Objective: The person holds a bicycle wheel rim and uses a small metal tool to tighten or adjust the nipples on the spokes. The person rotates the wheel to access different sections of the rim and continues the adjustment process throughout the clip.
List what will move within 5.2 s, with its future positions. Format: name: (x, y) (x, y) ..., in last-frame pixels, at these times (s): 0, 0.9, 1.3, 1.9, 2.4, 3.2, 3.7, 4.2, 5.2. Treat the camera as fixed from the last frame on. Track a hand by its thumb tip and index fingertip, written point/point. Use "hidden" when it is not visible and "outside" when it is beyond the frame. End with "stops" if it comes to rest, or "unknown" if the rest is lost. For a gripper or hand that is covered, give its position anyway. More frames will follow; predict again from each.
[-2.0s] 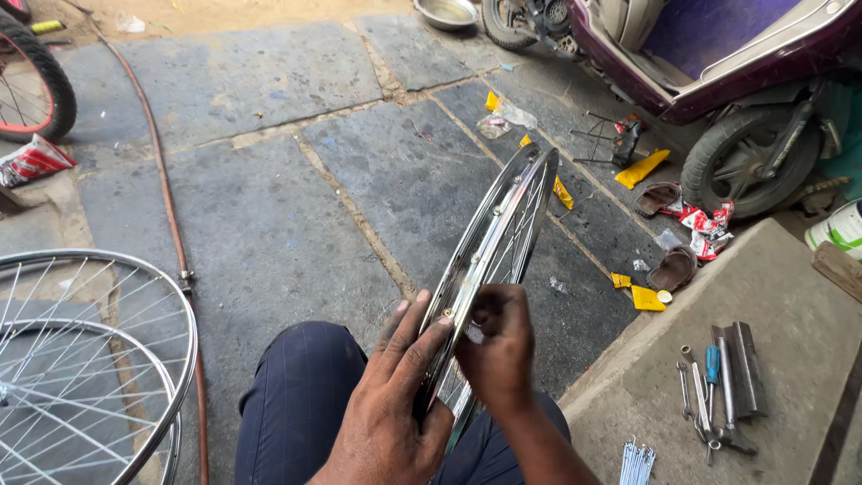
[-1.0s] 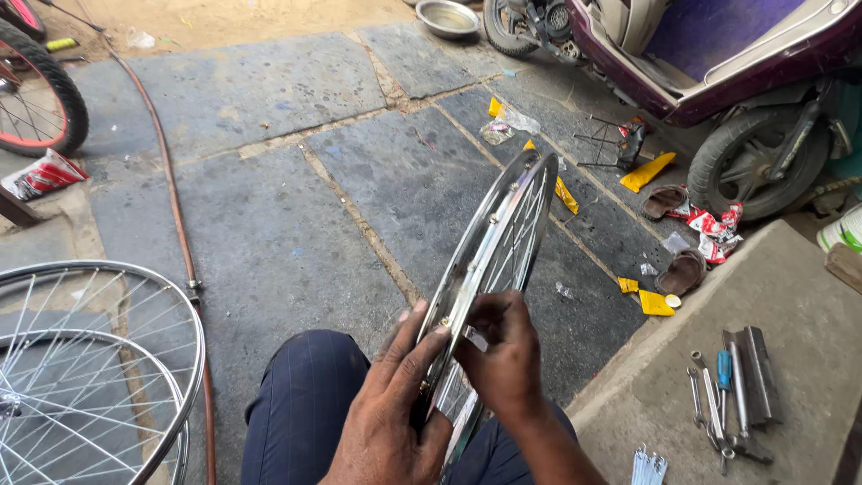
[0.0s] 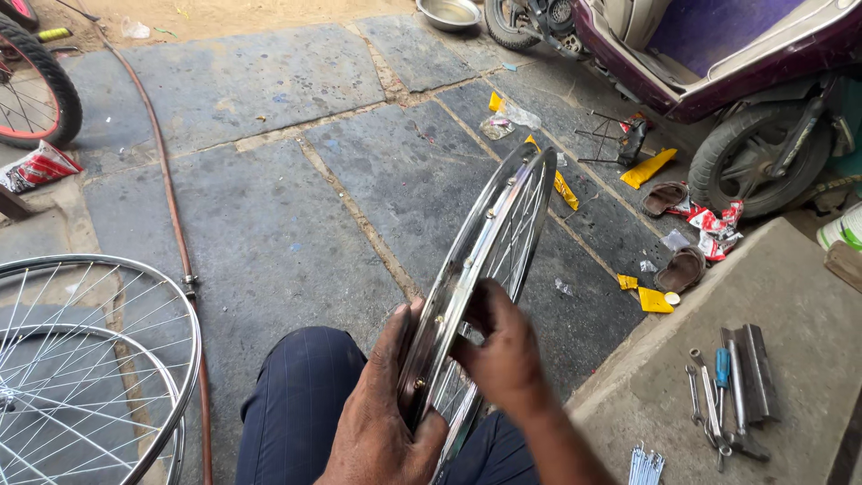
chrome spoked bicycle wheel: (480, 296) (468, 308) (483, 308) (479, 306) (475, 309) (476, 308) (465, 322) (461, 300) (475, 301)
small metal spoke key: (471, 333) (466, 340) (464, 343) (457, 357) (451, 349) hidden hidden (435, 413) hidden
left hand: (420, 410)/(390, 311) (410, 438)/(411, 364) (429, 415)/(436, 332) (422, 413)/(429, 331) (420, 416)/(430, 328) (416, 421)/(427, 339) (412, 436)/(419, 351) (413, 433)/(415, 347) (419, 443)/(424, 358)
right hand: (450, 337)/(466, 288) (443, 358)/(439, 339) (442, 329)/(470, 307) (434, 355)/(446, 320) (443, 360)/(455, 328) (435, 329)/(433, 315) (429, 344)/(427, 326) (423, 329)/(437, 312) (444, 351)/(432, 344)

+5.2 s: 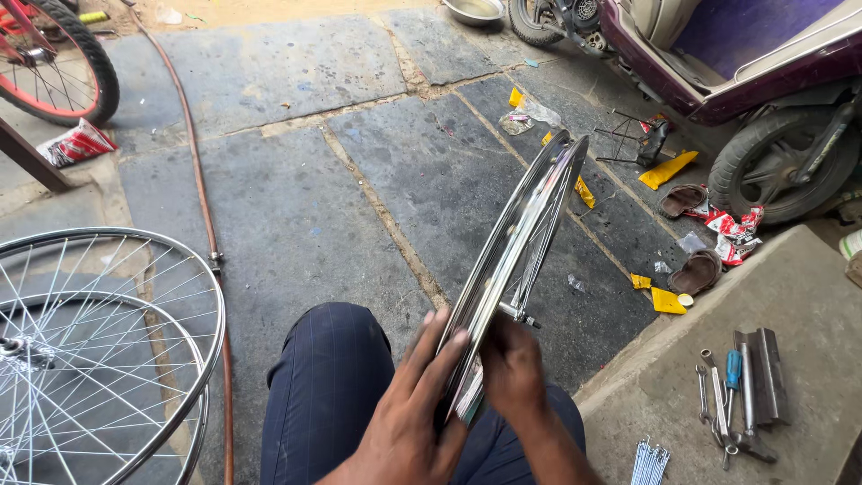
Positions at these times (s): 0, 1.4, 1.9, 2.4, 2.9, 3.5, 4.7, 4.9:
small metal spoke key: hidden (487, 339) (488, 337) (486, 339) (488, 326) (503, 330) (497, 338) (490, 348)
left hand: (448, 417)/(459, 336) (457, 391)/(468, 315) (453, 395)/(466, 316) (449, 396)/(466, 322) (445, 396)/(462, 319) (462, 406)/(456, 339) (459, 400)/(476, 313) (452, 398)/(467, 312)
right hand: (474, 333)/(463, 326) (475, 331)/(479, 302) (464, 341)/(474, 298) (456, 336)/(456, 300) (466, 343)/(457, 300) (480, 311)/(490, 294) (473, 320)/(499, 298) (468, 337)/(476, 305)

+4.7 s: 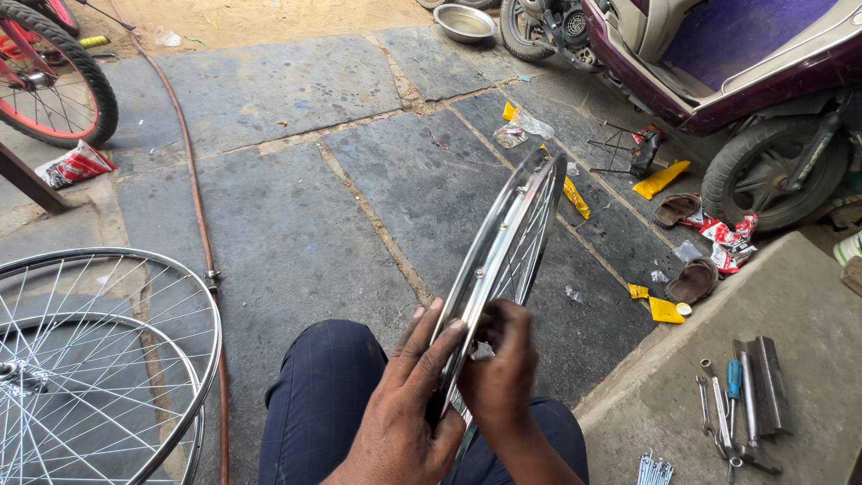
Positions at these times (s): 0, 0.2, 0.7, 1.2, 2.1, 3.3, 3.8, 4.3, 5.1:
chrome spoked bicycle wheel: (498, 299) (496, 306) (491, 306) (489, 307) (483, 299) (472, 288) (480, 311) (497, 303) (491, 300)
small metal spoke key: (481, 350) (474, 360) (469, 351) (469, 352) (467, 358) (465, 340) (461, 385) (483, 335) hidden
left hand: (443, 413)/(457, 327) (437, 412)/(449, 325) (433, 410)/(448, 324) (434, 411)/(447, 327) (436, 405)/(437, 335) (426, 405)/(431, 333) (427, 439)/(430, 384) (448, 400)/(457, 313) (435, 397)/(446, 320)
right hand: (457, 333)/(481, 311) (452, 350)/(460, 318) (448, 358)/(463, 325) (454, 358)/(469, 323) (445, 348)/(450, 312) (449, 353)/(456, 324) (447, 373)/(455, 359) (461, 326)/(485, 297) (450, 341)/(455, 297)

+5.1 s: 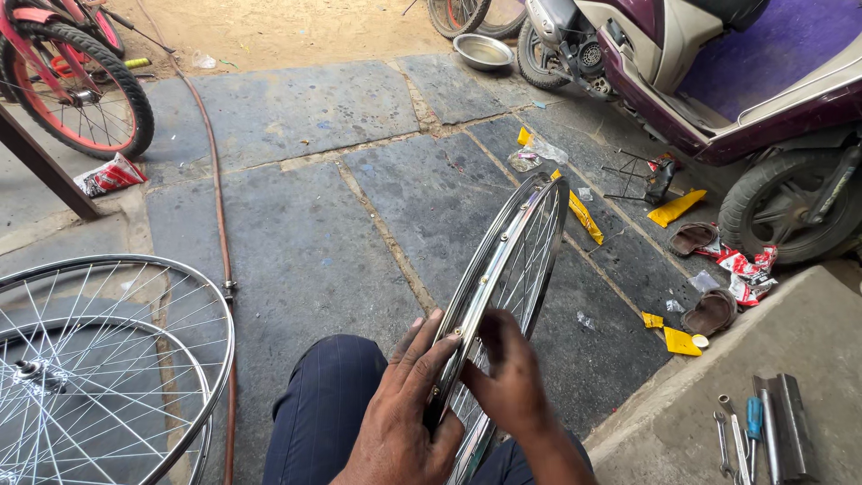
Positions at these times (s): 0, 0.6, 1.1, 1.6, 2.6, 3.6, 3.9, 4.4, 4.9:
left hand: (439, 417)/(452, 339) (439, 416)/(454, 342) (433, 419)/(447, 341) (434, 420)/(447, 344) (436, 428)/(446, 345) (432, 423)/(407, 332) stops
right hand: (456, 360)/(462, 316) (461, 366)/(471, 325) (453, 349)/(442, 315) (460, 358)/(466, 319) (448, 338)/(461, 317) (443, 340)/(456, 316) (442, 337)/(458, 300) (455, 337)/(467, 309) (449, 342)/(459, 308)

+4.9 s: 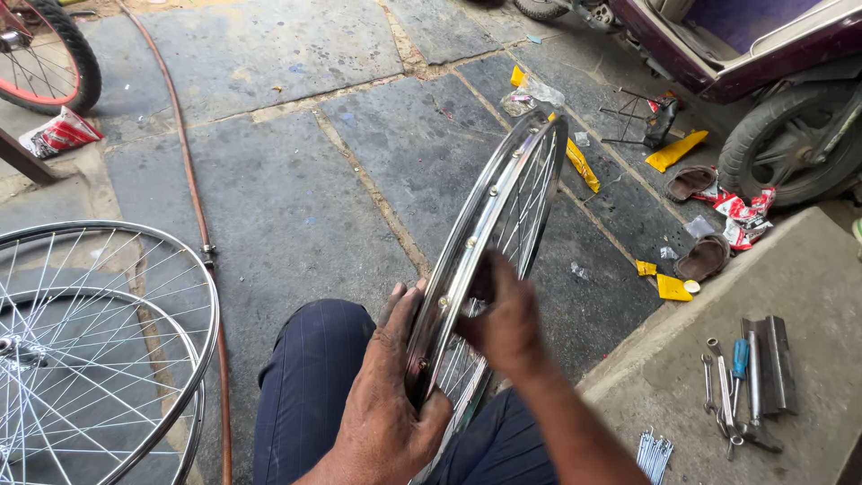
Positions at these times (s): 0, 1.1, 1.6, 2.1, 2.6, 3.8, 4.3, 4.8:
small metal spoke key: (473, 307) hidden hidden (466, 326) hidden (471, 329) (472, 319) (468, 327)
left hand: (427, 391)/(399, 297) (427, 394)/(436, 328) (437, 381)/(448, 297) (431, 375)/(441, 293) (435, 370)/(443, 291) (435, 388)/(434, 319) (427, 392)/(430, 319) (428, 388)/(426, 312)
right hand: (443, 303)/(453, 268) (459, 317)/(451, 304) (453, 305)/(458, 278) (444, 319)/(459, 290) (452, 328)/(464, 294) (451, 328)/(468, 309) (451, 329)/(453, 288) (460, 313)/(468, 304)

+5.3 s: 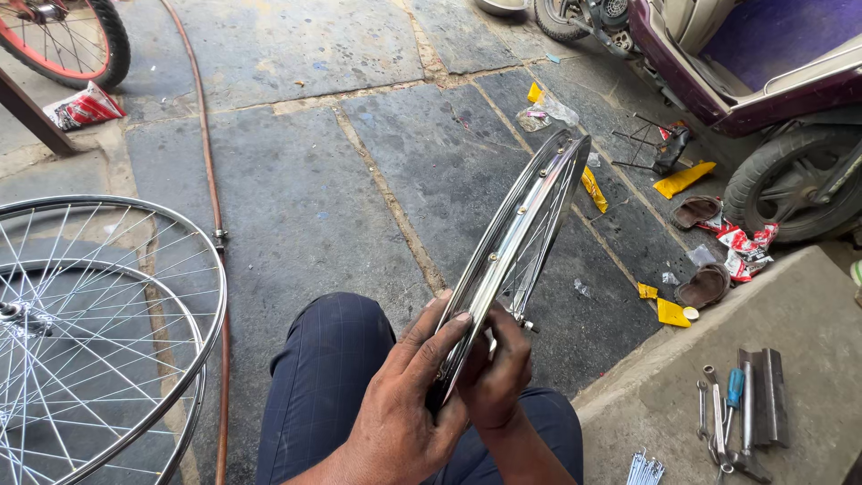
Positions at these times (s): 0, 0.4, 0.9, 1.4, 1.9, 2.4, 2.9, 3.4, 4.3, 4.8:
chrome spoked bicycle wheel: (512, 276) (508, 288) (526, 287) (531, 294) (527, 294) (529, 295) (523, 290) (525, 288) (524, 284) (517, 288)
small metal spoke key: (490, 342) (522, 314) (510, 318) (499, 322) (496, 321) (501, 323) (493, 319) (499, 320) stops
left hand: (456, 395)/(462, 319) (452, 415)/(446, 345) (470, 385)/(482, 300) (471, 380)/(491, 291) (465, 382)/(488, 293) (468, 385)/(491, 296) (464, 376)/(479, 308) (461, 380)/(481, 310) (462, 380)/(478, 310) (460, 381)/(457, 306)
right hand: (468, 332)/(491, 315) (501, 295)/(512, 277) (504, 315)/(498, 299) (485, 327)/(502, 298) (488, 317)/(508, 291) (487, 320)/(508, 294) (482, 322)/(494, 294) (478, 325)/(478, 291) (485, 325)/(477, 279) (483, 301)/(495, 289)

